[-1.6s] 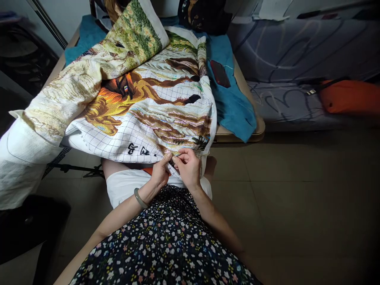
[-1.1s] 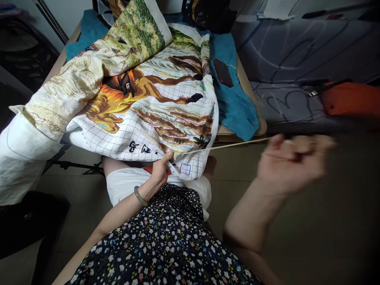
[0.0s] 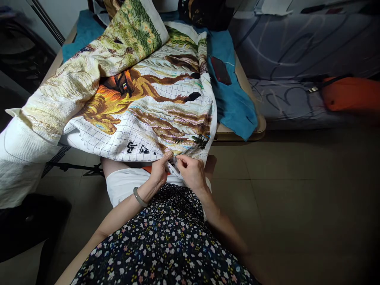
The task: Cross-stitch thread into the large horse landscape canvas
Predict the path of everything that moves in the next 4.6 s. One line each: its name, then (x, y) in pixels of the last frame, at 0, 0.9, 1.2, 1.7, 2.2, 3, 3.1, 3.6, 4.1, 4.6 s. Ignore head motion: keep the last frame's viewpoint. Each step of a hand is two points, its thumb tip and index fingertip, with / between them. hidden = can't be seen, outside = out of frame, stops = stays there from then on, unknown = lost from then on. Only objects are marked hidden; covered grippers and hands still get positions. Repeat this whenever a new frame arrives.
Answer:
needle with pale yellow thread: (176, 158) (172, 159) (172, 159) (174, 154) (228, 142) (175, 156) (175, 156) (172, 160) (175, 155) (200, 142)
right hand: (179, 160)/(174, 158) (174, 161)/(173, 162) (174, 160)/(174, 161) (174, 152)/(174, 153) (253, 143)/(249, 151) (176, 159)/(174, 160) (175, 159)/(174, 161) (174, 161)/(173, 162) (176, 156)/(179, 151) (220, 134)/(218, 138)

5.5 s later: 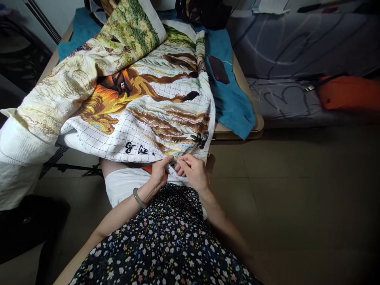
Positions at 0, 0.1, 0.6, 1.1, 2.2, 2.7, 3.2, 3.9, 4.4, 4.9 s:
needle with pale yellow thread: (177, 158) (178, 157) (177, 157) (173, 158) (173, 157) (173, 157) (172, 157) (174, 156) (198, 146) hidden
right hand: (179, 159)/(177, 161) (178, 158)/(176, 160) (178, 159)/(174, 159) (174, 160)/(174, 161) (174, 160)/(171, 159) (174, 159)/(172, 159) (175, 158)/(172, 157) (174, 157)/(177, 156) (203, 142)/(201, 145) unknown

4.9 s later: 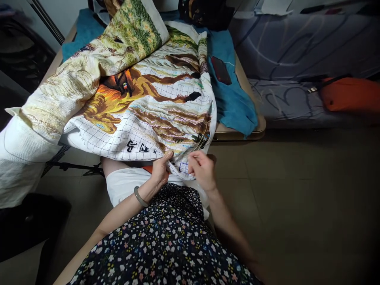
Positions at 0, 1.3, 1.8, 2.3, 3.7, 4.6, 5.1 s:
needle with pale yellow thread: hidden (174, 158) (174, 158) (185, 151) (174, 158) (174, 154) (224, 144)

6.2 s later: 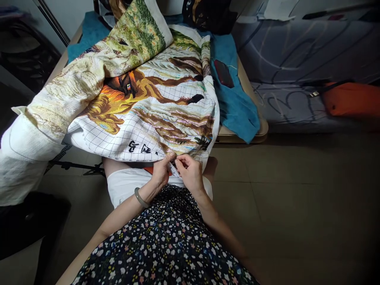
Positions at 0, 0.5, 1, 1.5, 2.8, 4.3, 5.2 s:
needle with pale yellow thread: (176, 158) (175, 159) (176, 155) (209, 155) (174, 159) (195, 153) (175, 158)
right hand: (176, 160)/(175, 160) (175, 161)/(174, 162) (183, 152)/(181, 153) (220, 152)/(219, 156) (175, 160)/(175, 162) (199, 154)/(197, 155) (176, 160)/(174, 160)

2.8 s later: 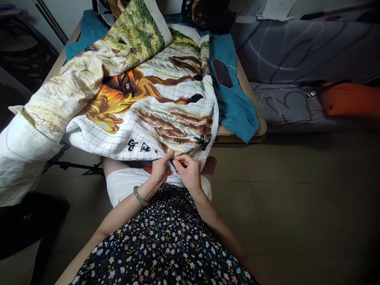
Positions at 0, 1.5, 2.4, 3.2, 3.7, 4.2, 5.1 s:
needle with pale yellow thread: (173, 159) (195, 153) (175, 158) (173, 158) (201, 146) (182, 156) (174, 157)
right hand: (175, 160)/(174, 162) (199, 153)/(197, 155) (176, 160)/(174, 160) (174, 159)/(174, 160) (215, 145)/(209, 143) (184, 159)/(179, 156) (176, 159)/(173, 159)

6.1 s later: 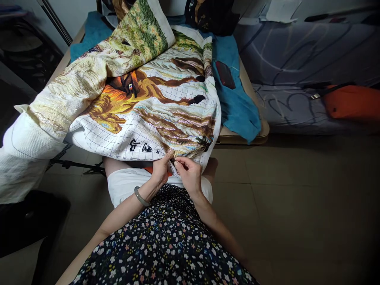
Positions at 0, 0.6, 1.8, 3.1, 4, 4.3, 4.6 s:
needle with pale yellow thread: (175, 159) (174, 159) (175, 158) (175, 158) (176, 156) (188, 153) (259, 134)
left hand: (174, 151)/(170, 148) (174, 152)/(170, 149) (174, 151)/(170, 151) (174, 151)/(170, 150) (173, 153)/(170, 149) (173, 153)/(167, 147) (172, 154)/(164, 142)
right hand: (176, 161)/(174, 159) (176, 162)/(173, 159) (175, 160)/(174, 159) (176, 161)/(173, 160) (177, 156)/(178, 151) (200, 144)/(196, 147) (295, 132)/(279, 145)

